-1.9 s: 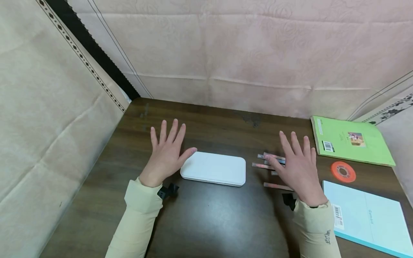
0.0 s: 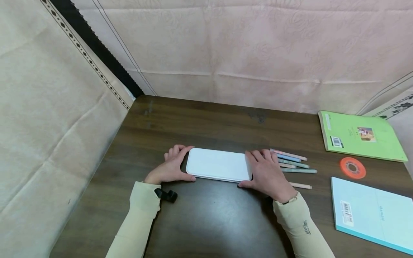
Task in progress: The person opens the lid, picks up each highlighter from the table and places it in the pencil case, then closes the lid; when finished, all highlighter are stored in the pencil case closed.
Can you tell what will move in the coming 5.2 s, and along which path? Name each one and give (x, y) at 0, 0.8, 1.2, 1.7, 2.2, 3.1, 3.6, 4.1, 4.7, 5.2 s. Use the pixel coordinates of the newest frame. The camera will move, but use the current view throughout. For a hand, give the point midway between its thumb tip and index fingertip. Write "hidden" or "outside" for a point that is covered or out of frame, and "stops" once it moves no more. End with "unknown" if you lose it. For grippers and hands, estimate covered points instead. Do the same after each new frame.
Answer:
white pencil case: (219, 165) (218, 165) (219, 165) (219, 165) (219, 163) (220, 157) stops
right hand: (241, 169) (240, 169) (241, 169) (242, 165) (248, 146) (250, 134) (271, 137) (303, 150) (301, 161) (303, 161)

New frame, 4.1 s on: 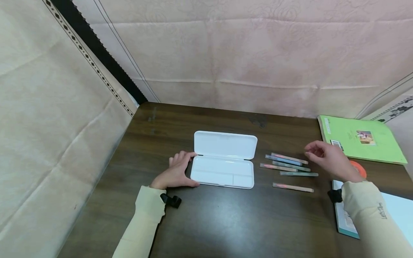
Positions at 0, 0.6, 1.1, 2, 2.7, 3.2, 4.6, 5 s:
pink highlighter: (289, 158) (289, 158) (289, 159) (272, 145) (232, 158) (230, 162) (229, 166) (229, 166)
right hand: (304, 154) (302, 164) (304, 164) (287, 151) (246, 161) (243, 167) (270, 152) (290, 150)

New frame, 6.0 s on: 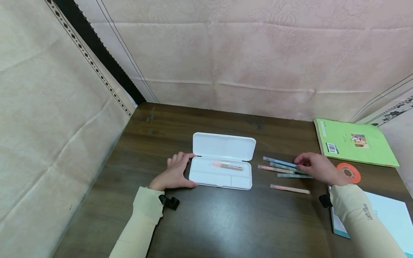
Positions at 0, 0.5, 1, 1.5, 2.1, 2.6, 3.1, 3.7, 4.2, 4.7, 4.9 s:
blue highlighter: (281, 162) (281, 161) (282, 160) (284, 151) (263, 151) (240, 164) (231, 168) (228, 172) stops
right hand: (295, 166) (293, 165) (295, 165) (298, 158) (276, 155) (252, 165) (242, 170) (240, 167) (257, 161) (294, 153) (303, 156)

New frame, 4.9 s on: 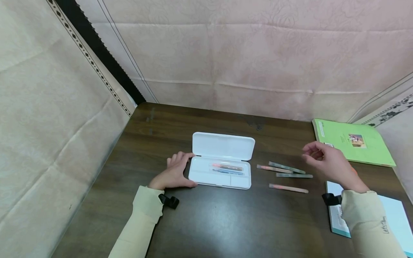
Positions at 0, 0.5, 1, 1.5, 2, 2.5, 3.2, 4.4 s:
green highlighter: (286, 168) (286, 168) (286, 168) (286, 165) (285, 165) (289, 157) (271, 150) (229, 168)
right hand: (302, 156) (305, 164) (298, 170) (296, 170) (296, 169) (300, 163) (281, 154) (238, 169)

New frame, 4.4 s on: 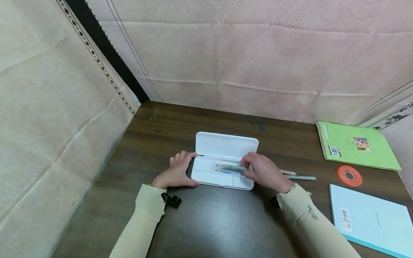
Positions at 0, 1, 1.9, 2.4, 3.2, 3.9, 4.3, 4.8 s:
orange highlighter: (286, 172) (286, 172) (286, 172) (286, 172) (277, 170) (277, 165) (277, 164) (282, 156)
right hand: (241, 169) (247, 165) (286, 158) (293, 163) (290, 170) (289, 169) (290, 169) (295, 163)

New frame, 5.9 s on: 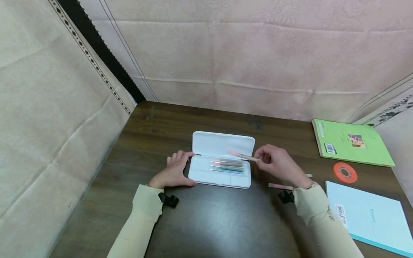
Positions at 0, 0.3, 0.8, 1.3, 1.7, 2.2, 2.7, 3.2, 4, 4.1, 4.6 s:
orange highlighter: (244, 156) (234, 162) (228, 165) stops
teal highlighter: (308, 176) (308, 176) (308, 176) (308, 176) (308, 176) (308, 176) (308, 176) (295, 176) (293, 172) (294, 171) (293, 162)
right hand: (256, 161) (247, 166) (238, 168) (243, 165) (258, 162) (281, 161) (305, 166) (307, 174) (306, 176) (307, 176) (306, 168)

